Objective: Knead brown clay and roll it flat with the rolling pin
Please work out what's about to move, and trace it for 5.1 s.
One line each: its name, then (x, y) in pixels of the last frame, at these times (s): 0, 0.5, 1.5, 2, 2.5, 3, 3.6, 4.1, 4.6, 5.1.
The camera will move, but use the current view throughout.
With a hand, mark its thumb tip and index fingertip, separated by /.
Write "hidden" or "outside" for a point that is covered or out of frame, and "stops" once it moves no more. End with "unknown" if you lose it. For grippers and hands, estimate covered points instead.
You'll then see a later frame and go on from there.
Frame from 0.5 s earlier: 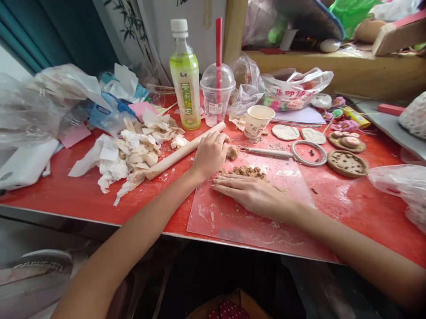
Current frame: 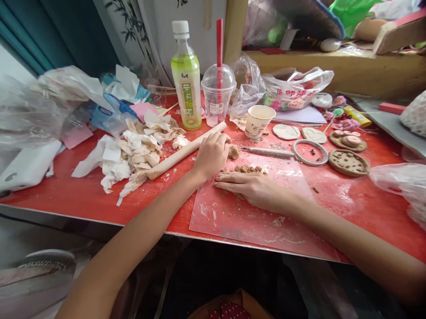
brown clay ball: (233, 152) (234, 150) (248, 146) (253, 150) (248, 153) (250, 154) (251, 153) (251, 151) (238, 159) (237, 156)
crumbly brown clay patch: (248, 174) (244, 183) stops
left hand: (227, 144)/(230, 145) (238, 155)/(235, 147) (251, 160)/(251, 141) (259, 146)/(263, 148) (251, 148)/(250, 153) (251, 144)/(252, 151) (255, 152)/(252, 154) (250, 146)/(251, 146) (238, 151)/(239, 153) (233, 142)/(236, 141)
right hand: (234, 187)/(214, 186) (261, 146)/(259, 148) (266, 145)/(258, 138) (251, 157)/(246, 135) (254, 154)/(237, 145) (254, 152)/(244, 156) (260, 158)/(249, 158) (260, 148)/(244, 148) (272, 139)/(264, 147) (258, 150)/(253, 148)

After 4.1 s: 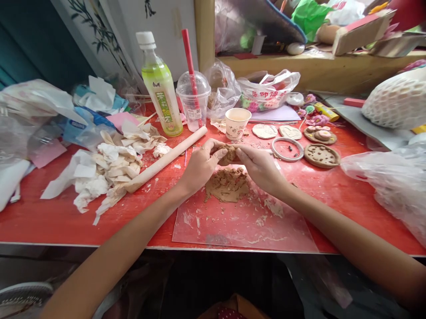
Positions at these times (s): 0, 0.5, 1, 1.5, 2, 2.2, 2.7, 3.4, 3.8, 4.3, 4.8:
brown clay ball: (227, 155) (219, 163) (217, 160) (219, 162) (219, 157) stops
left hand: (227, 149)/(228, 149) (219, 154)/(220, 157) (212, 146)/(216, 145) (225, 163)/(227, 156) (229, 177)/(233, 159) (231, 183)/(232, 168) (228, 188)/(233, 170) (225, 181)/(230, 171) (218, 183)/(229, 169) (224, 177)/(225, 172) (231, 176)/(211, 171)
right hand: (236, 150)/(223, 151) (248, 140)/(243, 148) (236, 153)/(232, 150) (246, 142)/(251, 157) (235, 151)/(240, 159) (239, 148)/(245, 160) (234, 154)/(235, 165) (235, 152)/(235, 165) (232, 155)/(238, 167) (232, 152)/(238, 167) (236, 151)/(241, 167)

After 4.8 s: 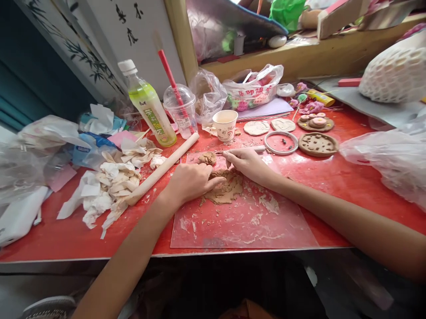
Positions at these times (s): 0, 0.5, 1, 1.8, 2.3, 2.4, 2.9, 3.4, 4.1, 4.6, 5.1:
left hand: (223, 178)/(205, 176) (238, 176)/(211, 176) (249, 184)/(225, 175) (243, 184)/(228, 177) (209, 151)/(204, 147) (208, 154)/(205, 145) (213, 164)/(213, 147) (211, 159)/(217, 147) (197, 170)/(202, 152) (200, 174)/(205, 152) (194, 179)/(212, 154)

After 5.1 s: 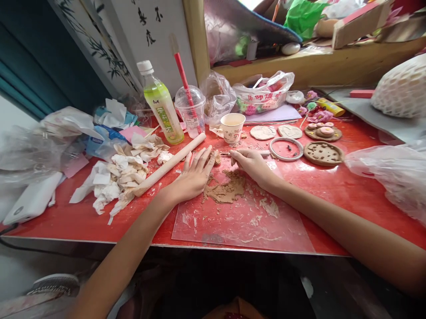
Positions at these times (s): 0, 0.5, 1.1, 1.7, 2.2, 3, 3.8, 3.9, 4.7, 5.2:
left hand: (199, 177)/(217, 155) (209, 172)/(227, 151) (199, 177)/(214, 158) (204, 180)/(229, 160) (210, 176)/(230, 156) (202, 184)/(194, 192) (203, 181)/(193, 189) (197, 184)/(186, 192) (219, 182)/(213, 190) (201, 197)/(190, 207)

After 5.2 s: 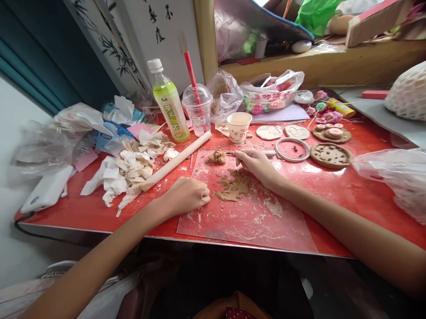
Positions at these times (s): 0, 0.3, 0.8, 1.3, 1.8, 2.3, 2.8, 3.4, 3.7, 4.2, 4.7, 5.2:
crumbly brown clay patch: (234, 186) (236, 186) (234, 185) (238, 185) (241, 183) (241, 181) (239, 182) (244, 179) stops
left hand: (206, 194)/(195, 203) (221, 184)/(211, 192) (214, 196)/(207, 206) (226, 188)/(221, 195) (230, 182)/(228, 186) (237, 191)/(233, 196) (228, 190)/(222, 199) (236, 184)/(229, 189) (211, 179)/(204, 186) (223, 174)/(217, 180) (228, 165)/(225, 170) (221, 168)/(217, 175)
right hand: (236, 152)/(239, 166) (234, 152)/(238, 166) (234, 152)/(240, 167) (231, 157)/(236, 169) (230, 160)/(240, 170) (232, 157)/(239, 168) (232, 157)/(241, 169) (231, 159)/(239, 170) (234, 157)/(240, 169) (232, 155)/(238, 168) (233, 154)/(239, 166) (237, 151)/(240, 165)

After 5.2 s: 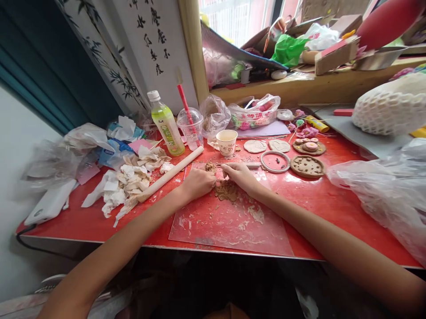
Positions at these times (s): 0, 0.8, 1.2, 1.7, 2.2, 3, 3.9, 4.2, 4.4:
left hand: (211, 180)/(208, 187) (204, 183)/(220, 180) (214, 182)/(228, 179) (219, 189)/(233, 179) (223, 187)/(232, 179) (242, 196)/(228, 165) (234, 188)/(233, 166) (236, 194)/(234, 166) (234, 201)/(238, 177)
right hand: (223, 166)/(226, 177) (225, 163)/(231, 177) (224, 163)/(228, 175) (226, 162)/(230, 174) (227, 161)/(231, 172) (232, 159)/(234, 170) (235, 158)/(238, 168) stops

